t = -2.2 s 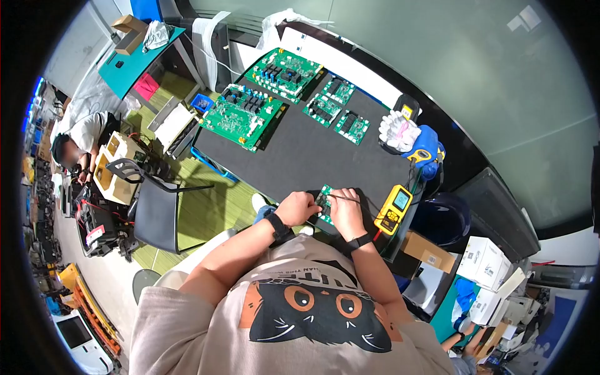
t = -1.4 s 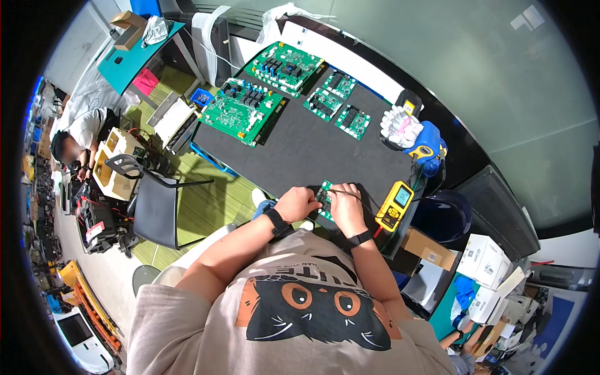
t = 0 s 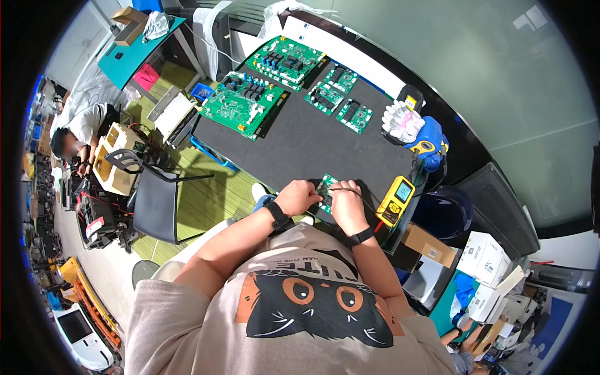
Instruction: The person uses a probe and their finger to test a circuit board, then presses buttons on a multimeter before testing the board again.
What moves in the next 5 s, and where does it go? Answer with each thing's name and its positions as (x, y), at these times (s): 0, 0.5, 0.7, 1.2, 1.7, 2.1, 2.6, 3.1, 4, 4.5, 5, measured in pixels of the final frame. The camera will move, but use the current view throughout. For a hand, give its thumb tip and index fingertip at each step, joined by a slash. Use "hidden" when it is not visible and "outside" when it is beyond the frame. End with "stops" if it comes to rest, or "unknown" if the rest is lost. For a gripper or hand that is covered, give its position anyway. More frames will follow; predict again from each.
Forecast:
black cabled test probe: (341, 189) (342, 190) (342, 189) (344, 189) (344, 192) (344, 191) (342, 188) (342, 188) (357, 185) (351, 189) (351, 188)
right hand: (332, 193)/(334, 193) (332, 193)/(334, 192) (331, 192)/(334, 193) (330, 196)/(336, 191) (334, 192)/(336, 191) (334, 193)/(334, 191) (331, 192)/(334, 191) (331, 191)/(336, 190) (347, 186)/(347, 186) (342, 191)/(342, 190) (341, 189)/(342, 190)

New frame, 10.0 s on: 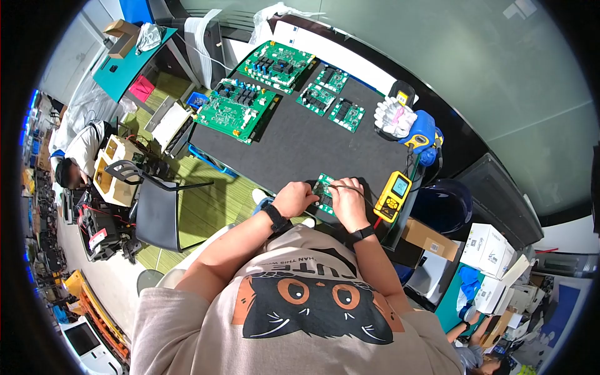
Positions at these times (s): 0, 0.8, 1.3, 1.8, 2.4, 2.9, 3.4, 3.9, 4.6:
black cabled test probe: (340, 186) (340, 184) (339, 185) (341, 185) (354, 182) (352, 188) stops
right hand: (331, 189)/(333, 187) (332, 189)/(334, 186) (329, 189)/(332, 186) (332, 189)/(333, 187) (346, 184)/(347, 184) (345, 190)/(345, 189) stops

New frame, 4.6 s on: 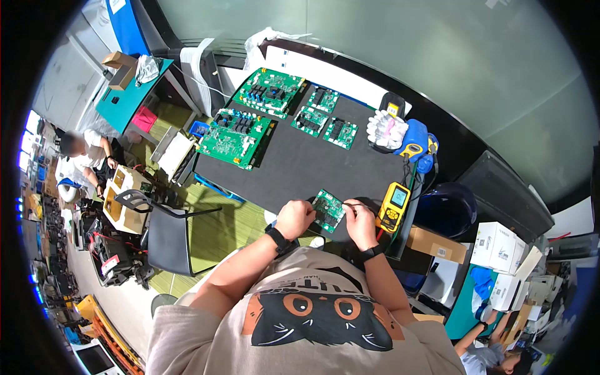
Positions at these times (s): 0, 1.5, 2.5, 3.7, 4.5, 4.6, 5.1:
black cabled test probe: (354, 204) (351, 205) (341, 206) (338, 202) stops
left hand: (314, 213)/(309, 213) (310, 203)/(307, 201) (310, 224)/(306, 197) (308, 224)/(311, 209) stops
right hand: (347, 206)/(347, 205) (344, 207)/(344, 205) (333, 207)/(333, 204) (332, 204)/(330, 203) stops

